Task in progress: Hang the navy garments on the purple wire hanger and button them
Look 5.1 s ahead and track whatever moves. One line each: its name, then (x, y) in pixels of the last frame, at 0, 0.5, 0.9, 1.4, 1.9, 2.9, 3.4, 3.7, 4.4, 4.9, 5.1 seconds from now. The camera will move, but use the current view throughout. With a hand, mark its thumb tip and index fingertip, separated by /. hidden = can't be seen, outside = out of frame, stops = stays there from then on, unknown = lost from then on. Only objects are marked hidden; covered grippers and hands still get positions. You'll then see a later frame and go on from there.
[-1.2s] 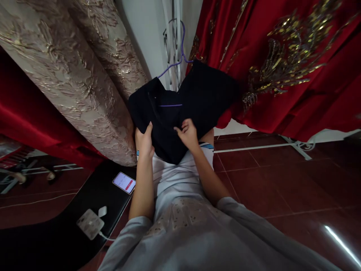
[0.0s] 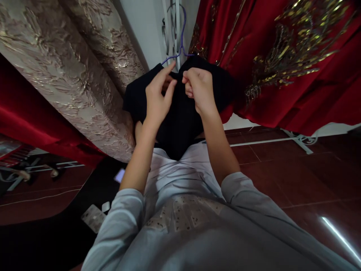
navy garment: (180, 111) (179, 106) (191, 121) (182, 133) (172, 121) (178, 121) (184, 106) (178, 107) (185, 102) (165, 131) (169, 109)
purple wire hanger: (181, 56) (181, 56) (181, 56) (181, 56) (181, 56) (180, 56) (178, 55) (175, 56) (170, 32) (137, 92) (146, 52)
left hand: (178, 86)/(178, 75) (125, 95)/(129, 102) (164, 112)/(167, 117) (172, 140)/(168, 144) (138, 101)/(142, 107) (155, 80)/(155, 78) (151, 77)/(149, 73) (143, 63)/(136, 71) (146, 30)/(157, 47) (143, 98)/(141, 99) (123, 55)/(117, 44)
right hand: (181, 67)/(185, 83) (175, 118)/(176, 124) (181, 119)/(182, 117) (179, 115)/(178, 108) (187, 93)/(192, 99) (202, 97)/(204, 89) (224, 69)/(228, 71) unknown

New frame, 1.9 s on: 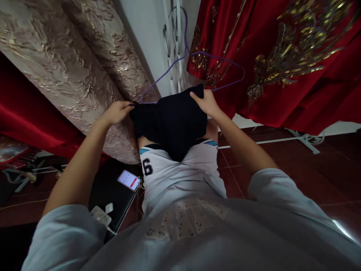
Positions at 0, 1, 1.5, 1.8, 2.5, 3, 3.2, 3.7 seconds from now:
navy garment: (174, 122) (179, 123) (185, 107) (179, 108) (186, 103) (167, 133) (170, 111) (181, 110)
purple wire hanger: (187, 57) (181, 58) (178, 57) (176, 58) (170, 35) (139, 95) (147, 56) (167, 56)
left hand: (140, 104)/(144, 109) (156, 83)/(156, 80) (152, 79)/(150, 75) (144, 66)/(137, 74) (147, 34)/(158, 51) (144, 101)/(143, 102) (125, 59)/(118, 49) (176, 125)/(174, 126)
right hand: (188, 94)/(193, 100) (204, 98)/(205, 90) (225, 69)/(229, 71) unknown

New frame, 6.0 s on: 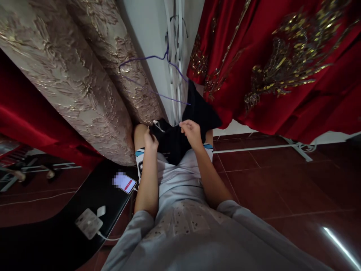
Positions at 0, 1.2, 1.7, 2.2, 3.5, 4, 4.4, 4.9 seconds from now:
navy garment: (180, 132) (172, 126) (184, 109) (177, 111) (174, 100) (172, 108) (174, 106) (179, 111)
purple wire hanger: (166, 60) (172, 63) (171, 61) (171, 62) (197, 44) (186, 51) (182, 47) (184, 62)
left hand: (153, 122)/(155, 126) (137, 88)/(136, 85) (141, 71)/(132, 76) (138, 78)/(131, 84) (136, 100)/(150, 105) unknown
right hand: (180, 123)/(180, 126) (189, 101)/(192, 105) (234, 69)/(226, 78) (230, 72)/(213, 85) (206, 91)/(224, 69) (209, 98)/(222, 69) (212, 95)/(219, 62) (181, 129)/(183, 130)

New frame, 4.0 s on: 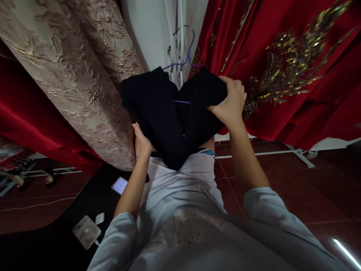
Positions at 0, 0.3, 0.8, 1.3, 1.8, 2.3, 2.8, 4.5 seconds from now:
navy garment: (174, 114) (176, 113) (180, 118) (180, 117) (176, 117) (180, 121) (190, 118) (175, 134)
purple wire hanger: (187, 64) (184, 61) (186, 75) stops
right hand: (209, 106)/(221, 80) (211, 103)/(217, 73) (181, 135)/(184, 136) (178, 143)/(180, 149) (183, 77)/(182, 91) (183, 102)/(185, 111) (185, 124)/(186, 130) (197, 109)/(200, 114)

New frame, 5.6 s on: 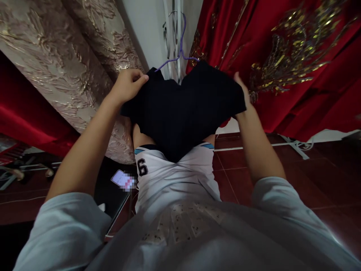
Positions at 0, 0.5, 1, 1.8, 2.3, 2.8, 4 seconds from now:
navy garment: (180, 109) (180, 110) (163, 133) (182, 108) (180, 109) (175, 108) (182, 122)
purple wire hanger: (181, 58) (175, 62) (135, 94) (168, 60) stops
left hand: (147, 78)/(145, 84) (151, 59)/(166, 70) (139, 95)/(138, 96) (175, 129)/(171, 130) (178, 135)/(161, 121) (176, 135)/(172, 127) unknown
right hand: (238, 67)/(220, 89) (204, 103)/(204, 107) (190, 102)/(189, 107) (218, 110)/(219, 111) (179, 133)/(182, 137) (177, 81)/(177, 93) (182, 121)/(181, 123)

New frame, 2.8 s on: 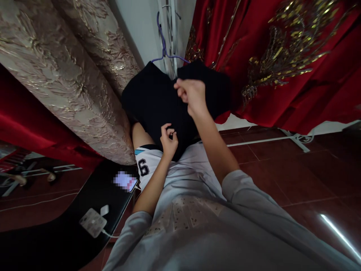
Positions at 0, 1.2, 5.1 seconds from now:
navy garment: (174, 107) (182, 121) (171, 106)
purple wire hanger: (165, 56) (165, 56) (177, 49)
right hand: (175, 79)/(175, 91) (181, 120)/(181, 122) (203, 88)/(209, 59)

